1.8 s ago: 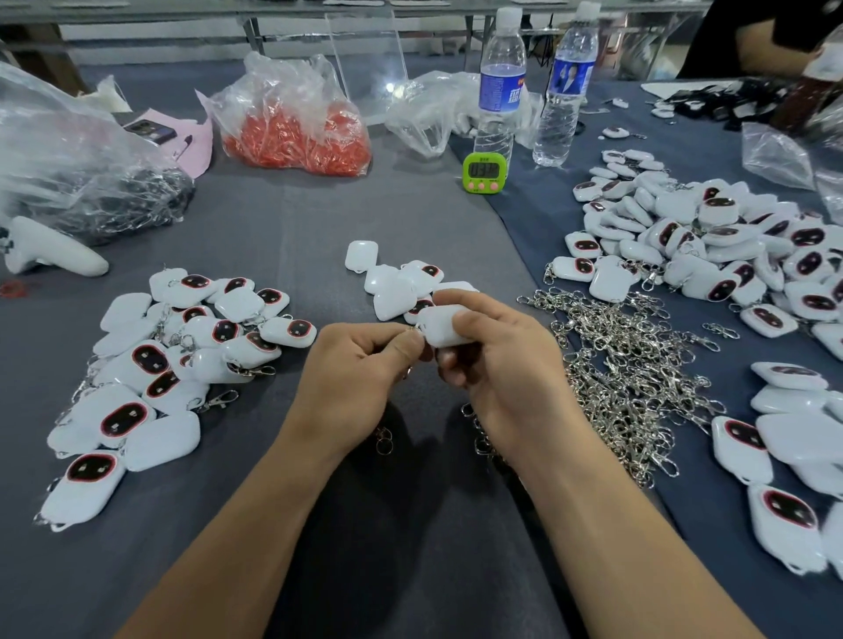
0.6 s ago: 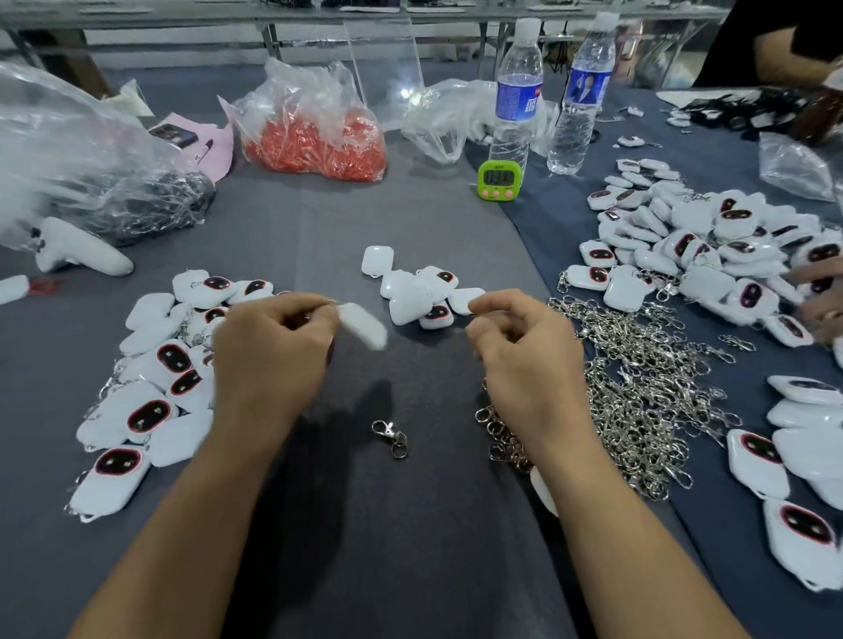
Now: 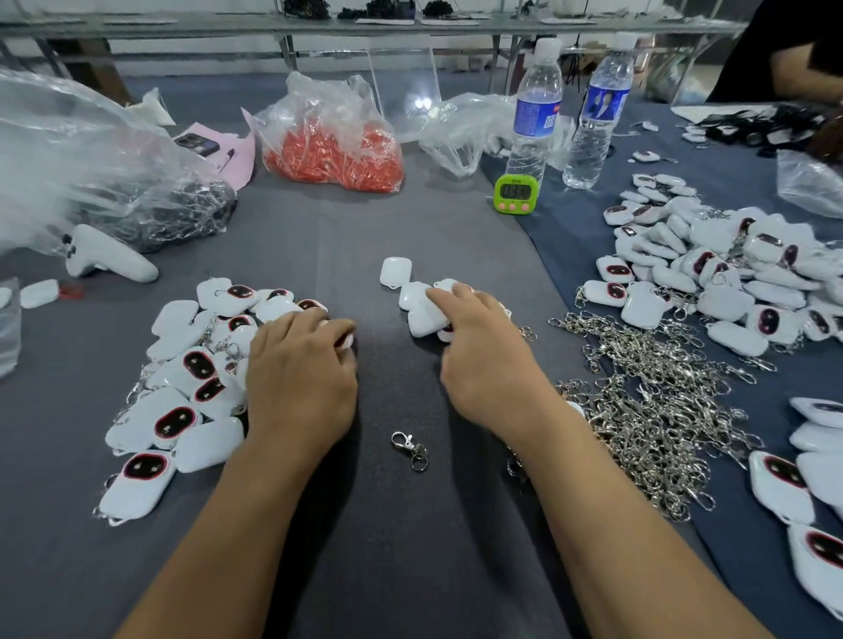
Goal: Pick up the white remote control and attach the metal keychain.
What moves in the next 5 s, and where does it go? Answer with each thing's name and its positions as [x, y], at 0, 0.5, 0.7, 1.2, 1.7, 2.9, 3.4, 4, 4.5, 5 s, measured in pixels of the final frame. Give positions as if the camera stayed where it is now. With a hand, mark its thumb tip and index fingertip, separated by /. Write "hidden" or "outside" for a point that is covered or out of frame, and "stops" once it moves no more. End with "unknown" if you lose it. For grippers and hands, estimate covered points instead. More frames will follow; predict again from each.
white remote control: [341, 339] [288, 372] stops
white remote control: [429, 312] [452, 335] [461, 344] [481, 366] [497, 364] [485, 367] [488, 367] [487, 371] [486, 373] [495, 359]
metal keychain clasp: [410, 451] [410, 451] [413, 458] [439, 371] [439, 366] [440, 376] [441, 379] [443, 374] [440, 388] [411, 380]
left hand: [343, 342]/[349, 323] [426, 416]/[439, 405] [409, 464]/[424, 444] [437, 372]/[443, 367] [435, 373]/[444, 355] [437, 373]/[444, 362] [437, 368]/[446, 369] [444, 373]/[449, 366] [437, 392]/[446, 379] [405, 368]/[413, 361]
right hand: [456, 353]/[429, 303] [475, 329]/[457, 332] [469, 337]/[462, 339] [443, 380]/[457, 363] [449, 382]/[447, 359] [444, 368]/[444, 362] [446, 369]/[445, 359] [448, 372]/[445, 366] [451, 375]/[443, 375] [452, 363]/[449, 348]

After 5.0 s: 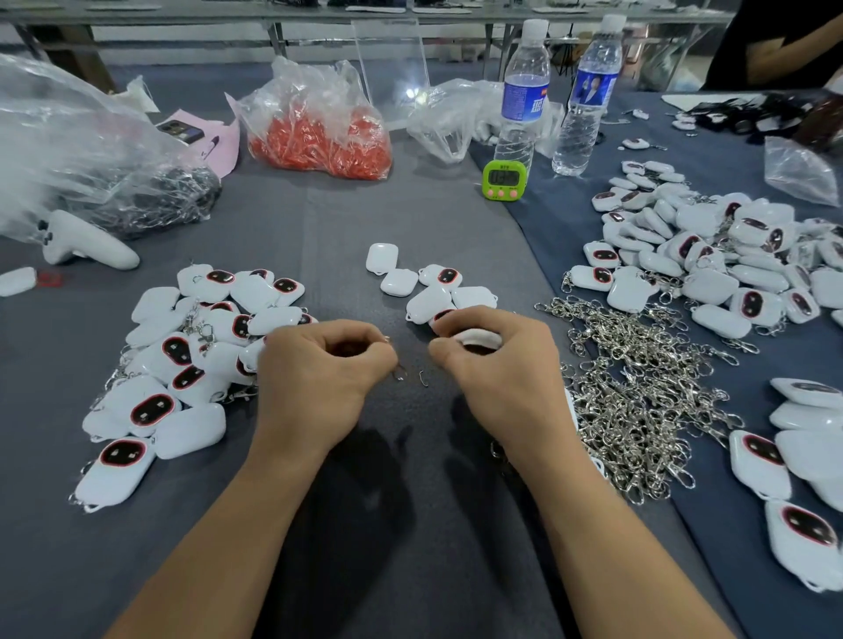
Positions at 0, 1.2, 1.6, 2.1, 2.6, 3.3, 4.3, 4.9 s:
white remote control: [477, 340] [442, 363] [453, 353] [457, 350] [453, 347] [442, 345] [457, 338] [411, 330]
metal keychain clasp: [395, 364] hidden [429, 379] [429, 380] [425, 373] hidden [432, 347] hidden
left hand: [387, 351]/[395, 344] [416, 383]/[421, 374] [427, 370]/[430, 357] [431, 371]/[429, 363] [420, 362]/[411, 376] [403, 388]/[396, 401] [434, 348]/[433, 374] [386, 319]/[397, 313]
right hand: [436, 346]/[432, 331] [427, 362]/[427, 347] [446, 350]/[439, 338] [449, 347]/[443, 338] [442, 346]/[437, 331] [431, 347]/[425, 335] [455, 335]/[439, 318] [446, 326]/[433, 326]

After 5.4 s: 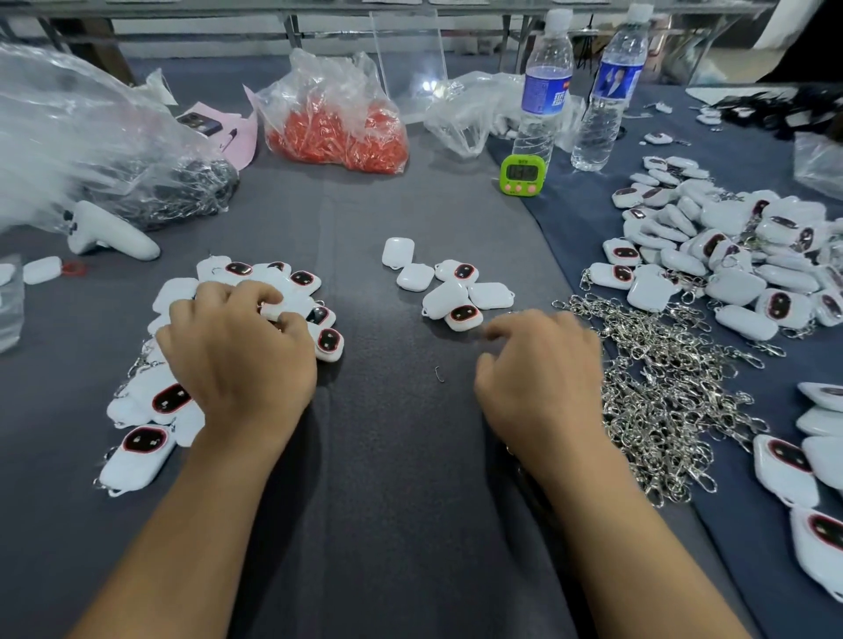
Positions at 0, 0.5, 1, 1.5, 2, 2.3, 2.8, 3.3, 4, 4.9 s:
white remote control: hidden hidden hidden [561, 413] [478, 374] [474, 379] [502, 351] [507, 346] [503, 349] [491, 356]
metal keychain clasp: hidden hidden [466, 343] [444, 365] [444, 368] [445, 370] [441, 365] [461, 357] [452, 358] [451, 367]
left hand: [273, 317]/[273, 304] [378, 332]/[366, 304] [471, 354]/[479, 329] [431, 342]/[448, 335] [451, 340]/[468, 328] [448, 334]/[463, 316] [440, 349]/[452, 327] [456, 347]/[462, 336] [445, 345]/[452, 330] [450, 371]/[460, 355]
right hand: [488, 351]/[480, 335] [506, 372]/[501, 376] [471, 327]/[466, 322] [539, 437]/[526, 394] [464, 360]/[442, 340] [443, 353]/[434, 356] [451, 348]/[456, 350] [459, 338]/[456, 340] [460, 346]/[457, 348] [461, 357]/[449, 357]

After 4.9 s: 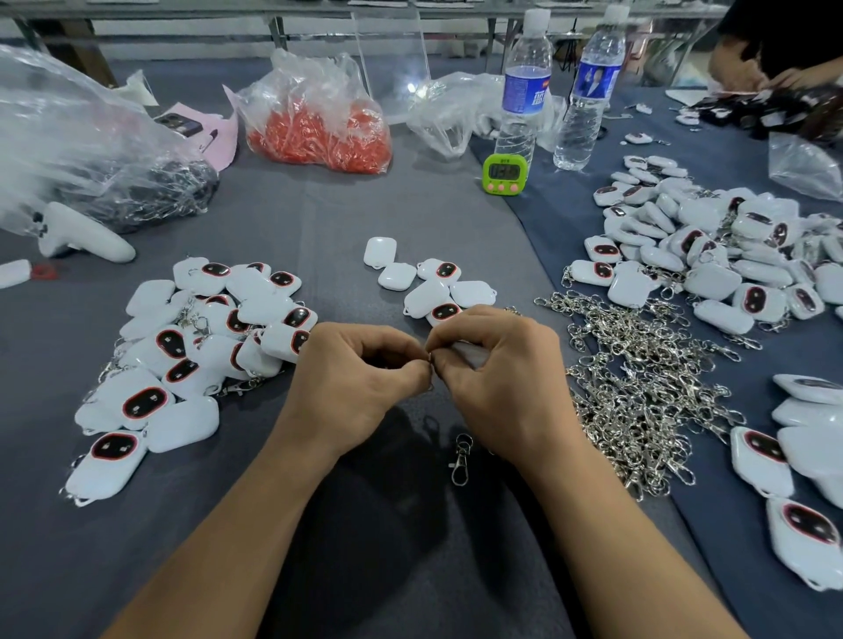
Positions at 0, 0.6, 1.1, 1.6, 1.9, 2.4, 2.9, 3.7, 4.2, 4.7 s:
white remote control: [469, 353] [463, 359] [455, 342] [469, 335] [452, 357] [453, 359] [454, 364] [471, 353] [471, 341] [468, 339]
metal keychain clasp: [431, 365] [399, 342] [432, 377] [412, 376] [411, 377] [422, 379] [431, 381] [443, 375] [442, 348] hidden
left hand: [429, 369]/[438, 353] [399, 353]/[402, 352] [439, 391]/[438, 380] [432, 385]/[435, 378] [431, 391]/[437, 375] [431, 390]/[439, 377] [434, 386]/[437, 373] [451, 365]/[446, 360] [449, 354]/[455, 337] [439, 353]/[435, 368]
right hand: [441, 355]/[427, 356] [438, 334]/[440, 348] [462, 354]/[456, 319] [464, 339]/[467, 325] [448, 360]/[436, 338] [450, 355]/[438, 338] [459, 361]/[440, 355] [468, 349]/[458, 343] [465, 336]/[447, 327] [463, 332]/[449, 325]

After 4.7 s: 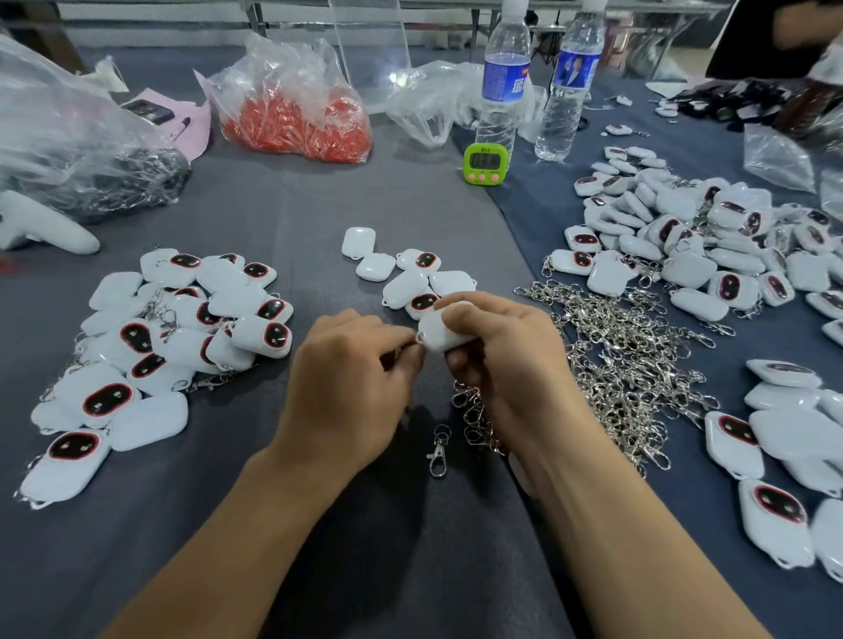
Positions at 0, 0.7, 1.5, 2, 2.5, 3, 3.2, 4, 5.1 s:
white remote control: [447, 328] [436, 326] [441, 325] [392, 336] [297, 323] stops
white remote control: [423, 304] [423, 304] [423, 304] [423, 304] [420, 321] [429, 343] [439, 343] [432, 334] [442, 336]
metal keychain clasp: hidden hidden [411, 332] [369, 335] hidden hidden hidden hidden hidden
metal keychain clasp: [439, 451] [439, 451] [439, 451] [439, 451] [439, 451] [442, 449] [443, 425] [409, 344] [412, 360]
left hand: [416, 343]/[413, 358] [414, 341]/[415, 361] [421, 331]/[428, 333] [357, 340]/[351, 367] [288, 326]/[305, 308] [458, 471]/[466, 427] [439, 431]/[445, 412] [393, 354]/[414, 328] [408, 352]/[415, 343]
right hand: [441, 322]/[427, 314] [436, 318]/[420, 311] [438, 322]/[423, 313] [405, 324]/[395, 314] [411, 346]/[421, 343] [416, 347]/[427, 327] [436, 347]/[425, 320] [407, 350]/[400, 345] [417, 345]/[410, 341]

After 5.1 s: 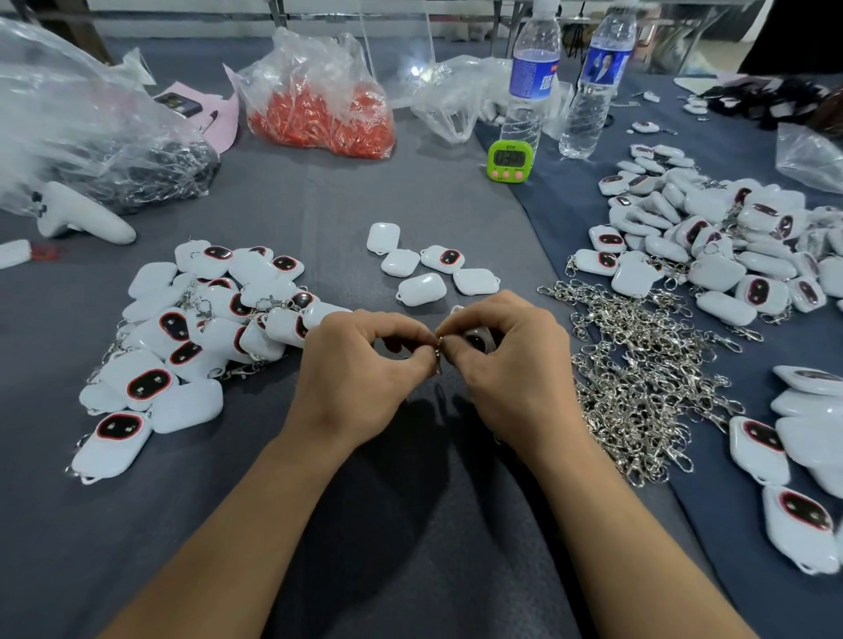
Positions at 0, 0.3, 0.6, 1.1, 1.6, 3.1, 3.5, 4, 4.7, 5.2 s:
metal keychain clasp: [437, 356] [436, 360] [431, 368] [426, 353] hidden [442, 365] [439, 339] [434, 342] hidden hidden
left hand: [434, 348]/[442, 339] [431, 353]/[440, 348] [427, 356]/[435, 358] [419, 361]/[413, 369] [425, 367]/[433, 359] [452, 339]/[451, 340] [450, 344]/[448, 337] [433, 340]/[416, 357] [414, 360]/[413, 377] [449, 328]/[459, 321]
right hand: [442, 342]/[436, 337] [440, 344]/[432, 342] [435, 350]/[426, 343] [444, 336]/[460, 327] [442, 341]/[443, 329] [468, 335]/[456, 327] [468, 325]/[452, 319] [466, 325]/[451, 321] [450, 325]/[437, 317] [473, 320]/[457, 306]

